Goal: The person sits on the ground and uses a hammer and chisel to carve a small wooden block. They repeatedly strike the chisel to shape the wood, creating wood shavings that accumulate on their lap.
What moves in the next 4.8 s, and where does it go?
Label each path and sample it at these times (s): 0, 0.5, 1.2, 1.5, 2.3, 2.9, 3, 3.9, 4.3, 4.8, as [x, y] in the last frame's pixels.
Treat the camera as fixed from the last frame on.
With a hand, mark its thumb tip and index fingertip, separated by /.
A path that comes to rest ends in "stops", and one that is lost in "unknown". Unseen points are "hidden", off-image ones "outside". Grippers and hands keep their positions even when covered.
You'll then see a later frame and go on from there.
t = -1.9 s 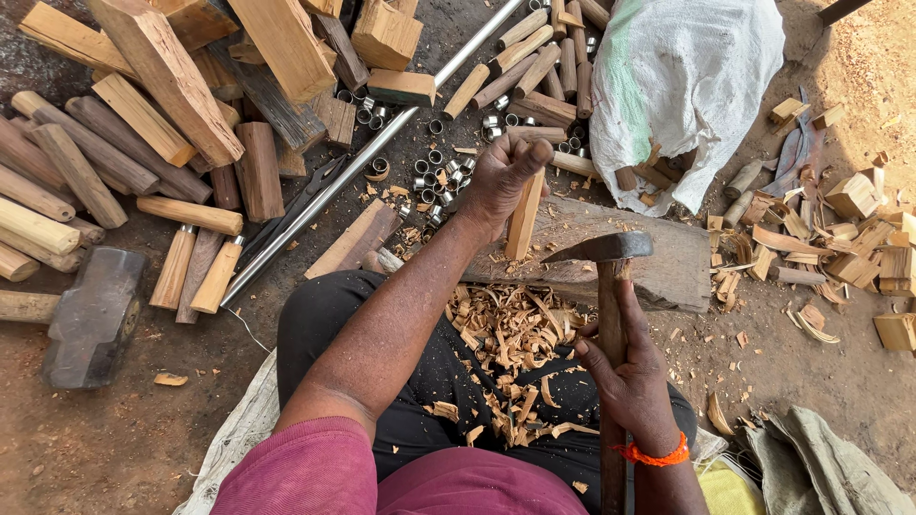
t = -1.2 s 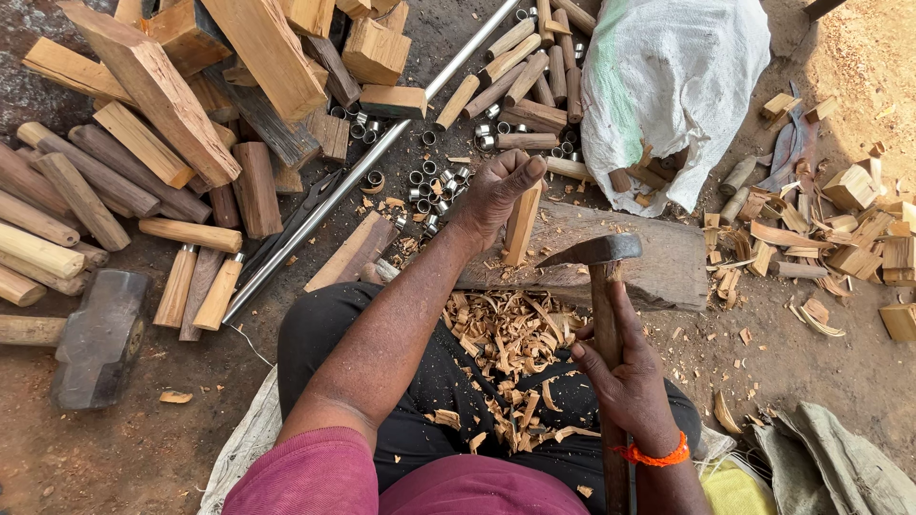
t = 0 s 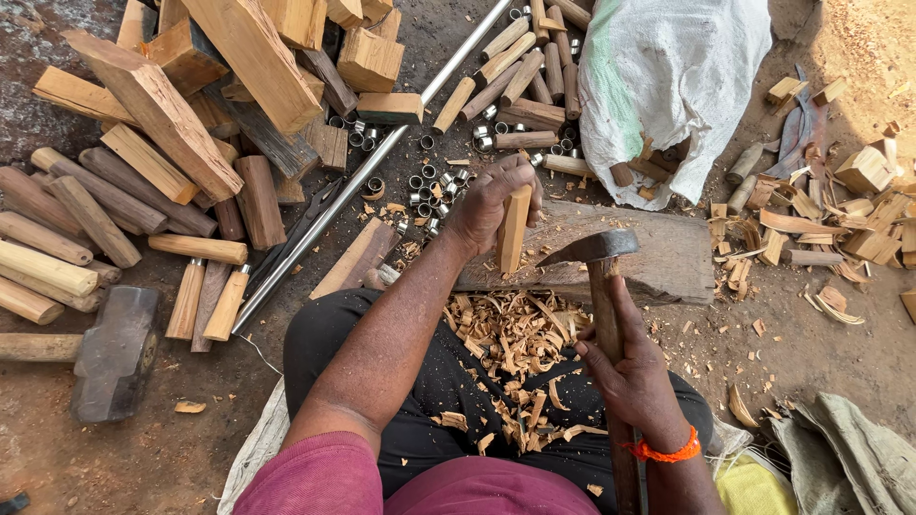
small light wooden handle blank: [514, 230] [516, 238] [517, 240] [517, 242] [525, 236] [527, 236] [531, 233] [533, 232] [545, 218] [532, 237]
adze-like hammer with wooden handle: [605, 306] [681, 312] [629, 278] [626, 285] [710, 314] [709, 341] [585, 289] [605, 288] [580, 284] [581, 299]
left hand: [528, 171]/[530, 187] [532, 186]/[539, 210] [535, 189]/[538, 213] [538, 192]/[542, 214] [545, 185]/[546, 207] [551, 178]/[550, 201] [554, 178]/[555, 193] [553, 177]/[543, 205] [558, 172]/[544, 198] [551, 171]/[541, 198]
right hand: [579, 349]/[614, 278] [627, 359]/[692, 272] [605, 337]/[659, 245] [596, 341]/[644, 252] [646, 362]/[722, 279] [637, 358]/[730, 268] [578, 342]/[613, 255] [585, 336]/[620, 250] [580, 336]/[614, 252] [582, 345]/[609, 266]

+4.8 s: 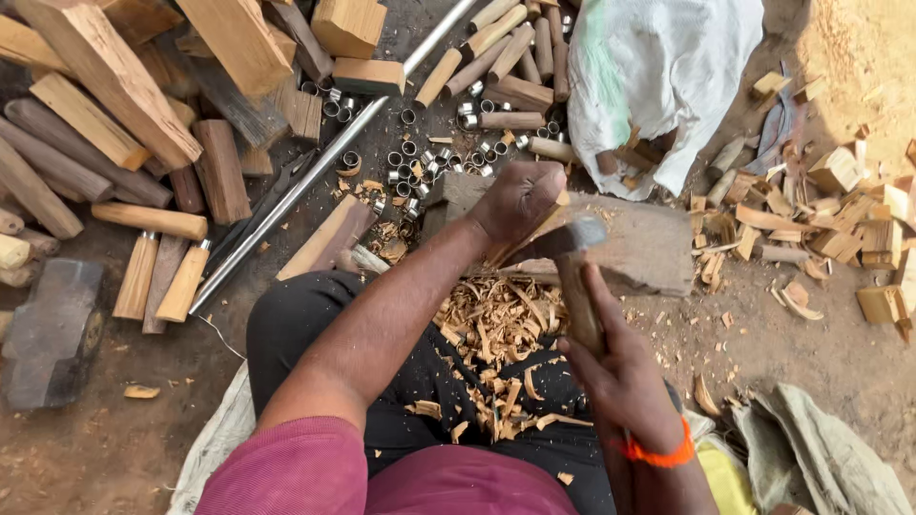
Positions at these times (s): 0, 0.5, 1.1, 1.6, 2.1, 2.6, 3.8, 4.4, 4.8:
small light wooden handle blank: [530, 229] [532, 218] [484, 211] [493, 207] [518, 217] stops
adze-like hammer with wooden handle: [580, 298] [561, 297] [553, 285] [568, 292] [663, 298] [674, 314] [660, 287] [799, 335] [647, 289]
left hand: [555, 162]/[540, 188] [543, 164]/[529, 192] [487, 159]/[496, 185] [498, 161]/[510, 174] [538, 177]/[537, 188] [536, 179]/[537, 191] [535, 178]/[542, 198] stops
right hand: [578, 345]/[611, 266] [550, 341]/[571, 266] [536, 327]/[564, 255] [544, 334]/[579, 255] [612, 338]/[682, 246] [620, 342]/[695, 247] [626, 341]/[706, 239] [692, 379]/[821, 291] [598, 328]/[675, 202]

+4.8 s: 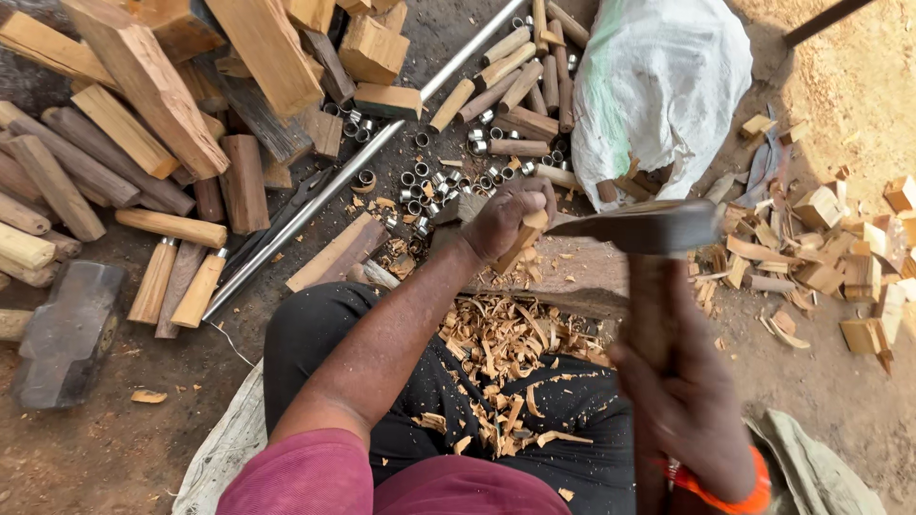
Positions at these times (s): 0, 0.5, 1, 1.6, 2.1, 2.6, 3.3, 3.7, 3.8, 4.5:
adze-like hammer with wooden handle: [653, 308] [594, 312] [648, 299] [732, 344] [675, 349] [616, 338] [568, 314] [640, 323] [581, 307] [759, 347]
left hand: [537, 200]/[544, 221] [537, 191]/[543, 212] [539, 189]/[547, 211] [544, 185]/[550, 206] [538, 181]/[546, 202] [535, 179]/[545, 198] [534, 178]/[539, 203] [540, 199]/[535, 216] [541, 200]/[535, 218] [543, 207]/[537, 223]
right hand: [606, 343]/[679, 230] [582, 364]/[617, 286] [614, 351]/[680, 264] [646, 373]/[759, 287] [615, 375]/[686, 288] [581, 366]/[629, 288] [569, 348]/[603, 272] [615, 364]/[683, 270] [599, 358]/[650, 271] [659, 380]/[764, 289]

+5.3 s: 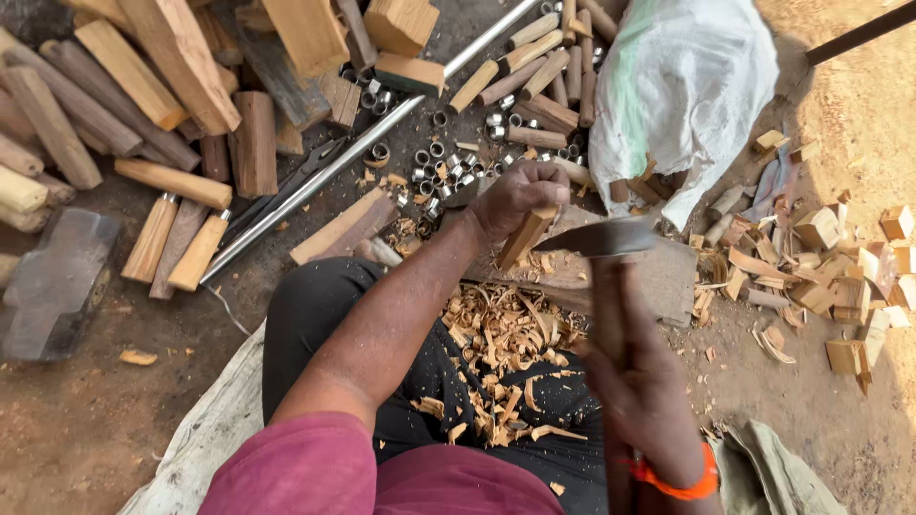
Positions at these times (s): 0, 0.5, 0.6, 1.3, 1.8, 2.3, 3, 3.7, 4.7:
small light wooden handle blank: [525, 237] [527, 231] [524, 232] [525, 230] [524, 224] [525, 231] [525, 219] [506, 189] [516, 183]
adze-like hammer with wooden handle: [611, 308] [609, 300] [714, 349] [582, 296] [559, 297] [564, 308] [599, 293] [594, 264] [606, 279]
left hand: [562, 188]/[552, 199] [563, 188]/[555, 198] [561, 190]/[554, 200] [564, 187]/[554, 197] [563, 183]/[552, 193] [561, 184]/[552, 190] [554, 172]/[548, 175] [517, 139]/[505, 146] [517, 112]/[512, 159]
right hand: [596, 355]/[648, 268] [592, 353]/[653, 273] [649, 385]/[745, 305] [590, 359]/[653, 274] [574, 352]/[618, 274] [547, 344]/[577, 273] [564, 336]/[597, 258] [567, 283]/[618, 224] [563, 310]/[618, 243]

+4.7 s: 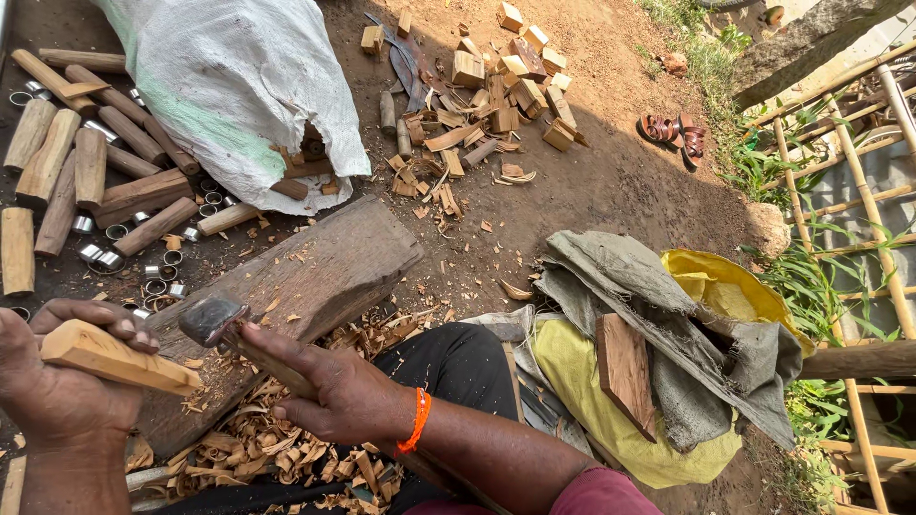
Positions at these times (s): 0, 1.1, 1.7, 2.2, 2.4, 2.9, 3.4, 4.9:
small light wooden handle blank: [122, 360] [155, 339] [190, 359] [190, 365] [189, 371] [189, 376] [196, 369] [197, 350]
adze-like hammer with wooden handle: [276, 365] [253, 386] [336, 359] [352, 339] [255, 375] [249, 378] [222, 411] [252, 385]
left hand: outside/[97, 340] [51, 287]/[122, 289] [156, 309]/[184, 310] [163, 310]/[186, 318] [164, 311]/[187, 317] [166, 312]/[195, 320] [176, 306]/[199, 318] [158, 294]/[198, 301]
right hand: [284, 415]/[254, 325] [313, 436]/[287, 389] [363, 410]/[340, 285] [364, 400]/[330, 297] [326, 402]/[275, 306] [323, 404]/[278, 294] [290, 430]/[215, 346] [337, 414]/[274, 331]

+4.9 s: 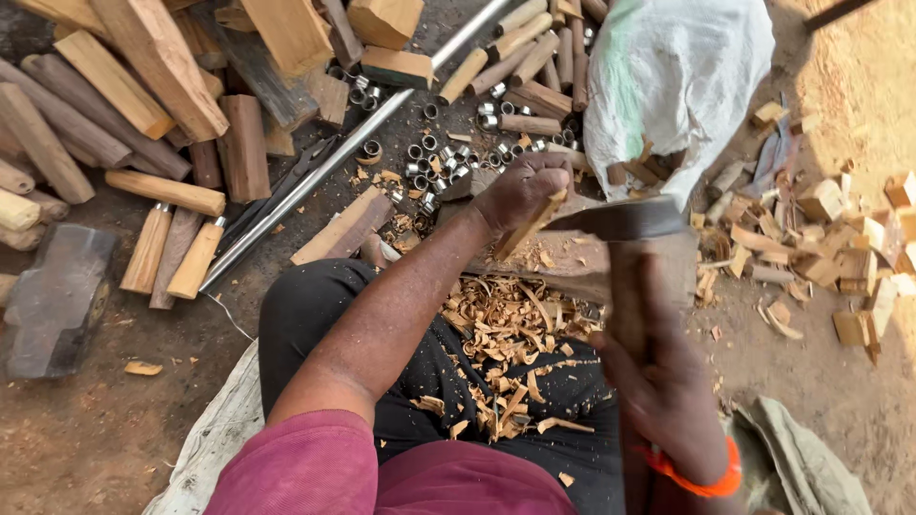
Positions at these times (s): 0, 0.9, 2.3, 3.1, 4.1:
adze-like hammer with wooden handle: [628, 290] [578, 297] [587, 305] [573, 310] [577, 293]
left hand: [561, 174]/[558, 198] [554, 169]/[554, 189] [557, 170]/[554, 188] [536, 166]/[539, 189] [545, 178]/[548, 195]
right hand: [614, 358]/[679, 274] [564, 351]/[601, 268] [579, 340]/[631, 260] [554, 344]/[586, 271] [572, 337]/[616, 257]

